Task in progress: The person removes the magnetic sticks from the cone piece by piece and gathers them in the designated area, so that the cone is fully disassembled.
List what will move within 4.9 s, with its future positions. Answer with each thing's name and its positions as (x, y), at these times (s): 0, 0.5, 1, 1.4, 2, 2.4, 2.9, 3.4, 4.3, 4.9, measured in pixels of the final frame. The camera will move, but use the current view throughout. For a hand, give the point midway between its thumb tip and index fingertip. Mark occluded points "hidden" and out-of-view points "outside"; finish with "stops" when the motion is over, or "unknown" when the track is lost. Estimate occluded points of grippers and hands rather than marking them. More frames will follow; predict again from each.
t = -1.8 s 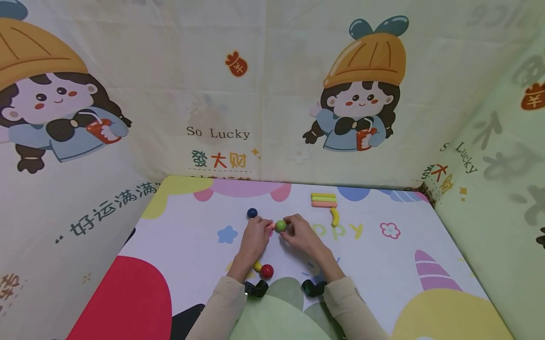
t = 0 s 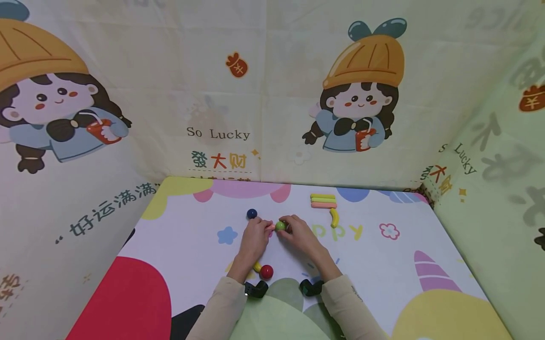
green magnetic ball: (280, 226) (283, 226) (285, 224) (292, 219) (305, 208) (314, 203) (329, 199) (337, 200) (347, 201) (347, 202)
right hand: (279, 228) (281, 228) (283, 226) (290, 221) (305, 211) (314, 205) (329, 200) (338, 200) (348, 201) (348, 202)

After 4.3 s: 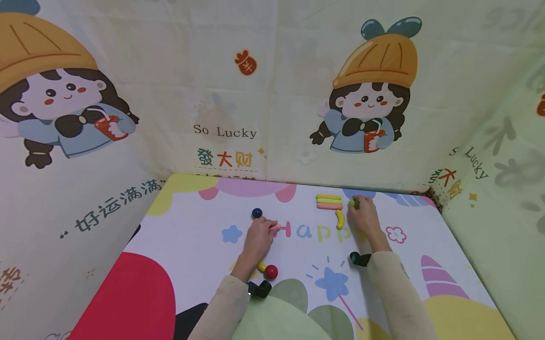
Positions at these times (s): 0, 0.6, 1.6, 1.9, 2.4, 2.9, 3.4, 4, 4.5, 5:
left hand: (276, 230) (276, 229) (276, 230) (276, 230) (277, 231) (276, 232) (271, 236) (269, 240) (272, 239) (275, 239)
right hand: (354, 203) (354, 204) (354, 203) (355, 204) (355, 202) (348, 203) (337, 205) (323, 211) (310, 217) (294, 226)

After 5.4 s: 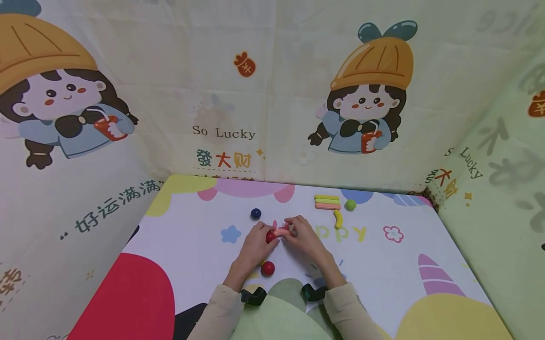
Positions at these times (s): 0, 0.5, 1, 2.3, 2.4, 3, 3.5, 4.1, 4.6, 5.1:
pink curved magnetic stick: (282, 232) (281, 232) (281, 232) (284, 231) (283, 231) (284, 228) (289, 222) (304, 214) (312, 213) (317, 213)
right hand: (282, 230) (280, 236) (281, 236) (283, 233) (283, 233) (283, 232) (288, 226) (303, 218) (311, 218) (318, 219)

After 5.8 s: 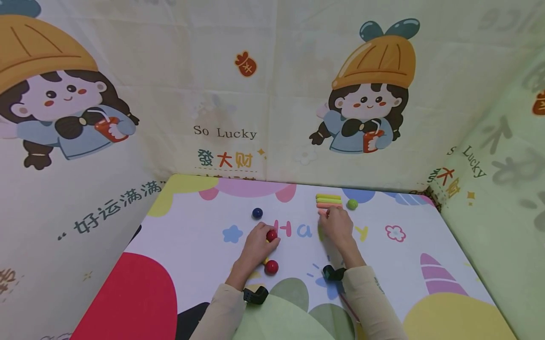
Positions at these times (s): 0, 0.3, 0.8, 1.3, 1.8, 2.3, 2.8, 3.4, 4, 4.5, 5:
pink curved magnetic stick: (323, 212) (325, 213) (328, 212) (329, 213) (330, 213) (333, 217) stops
yellow curved magnetic stick: (266, 261) (266, 261) (266, 261) (266, 261) (266, 261) (265, 258) (265, 255) (266, 254) (270, 244) stops
right hand: (325, 219) (328, 217) (331, 217) (332, 216) (333, 216) (325, 215) (313, 218) (303, 224) (290, 233) (282, 239) (280, 239)

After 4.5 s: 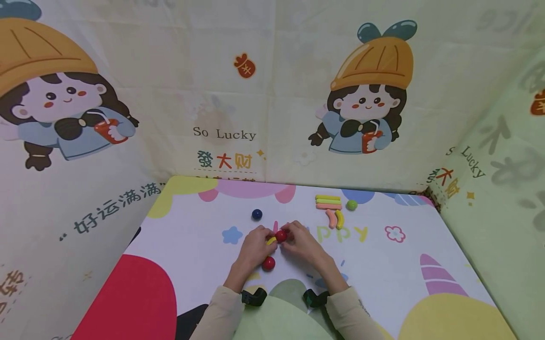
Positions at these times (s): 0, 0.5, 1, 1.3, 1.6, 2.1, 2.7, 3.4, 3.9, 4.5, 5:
red magnetic ball: (281, 235) (281, 235) (282, 235) (283, 234) (289, 228) (301, 220) (320, 212) (341, 211) (351, 213) (358, 214) (358, 213)
right hand: (281, 239) (278, 239) (279, 238) (280, 236) (285, 232) (298, 223) (319, 214) (340, 212) (351, 213) (359, 214) (360, 213)

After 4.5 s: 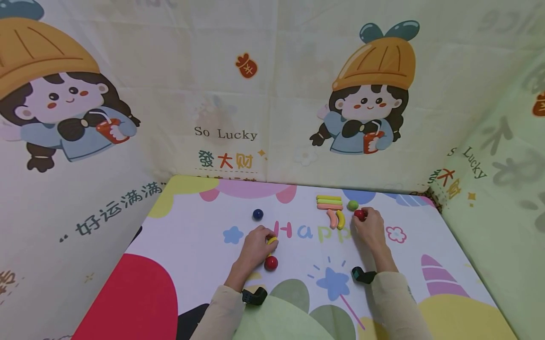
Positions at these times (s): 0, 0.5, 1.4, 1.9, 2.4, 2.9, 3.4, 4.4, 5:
yellow curved magnetic stick: (272, 241) (271, 241) (271, 240) (272, 241) (273, 242) (271, 247) (272, 248) (286, 244) (289, 245)
red magnetic ball: (271, 263) (271, 263) (271, 263) (269, 263) (270, 263) (273, 265) (272, 262) (273, 251) (276, 249)
left hand: (276, 242) (276, 242) (276, 241) (277, 242) (276, 244) (271, 251) (272, 264) (276, 254) (279, 251)
right hand: (361, 215) (361, 214) (361, 214) (363, 210) (349, 207) (330, 213) (313, 221) (292, 240) (287, 249)

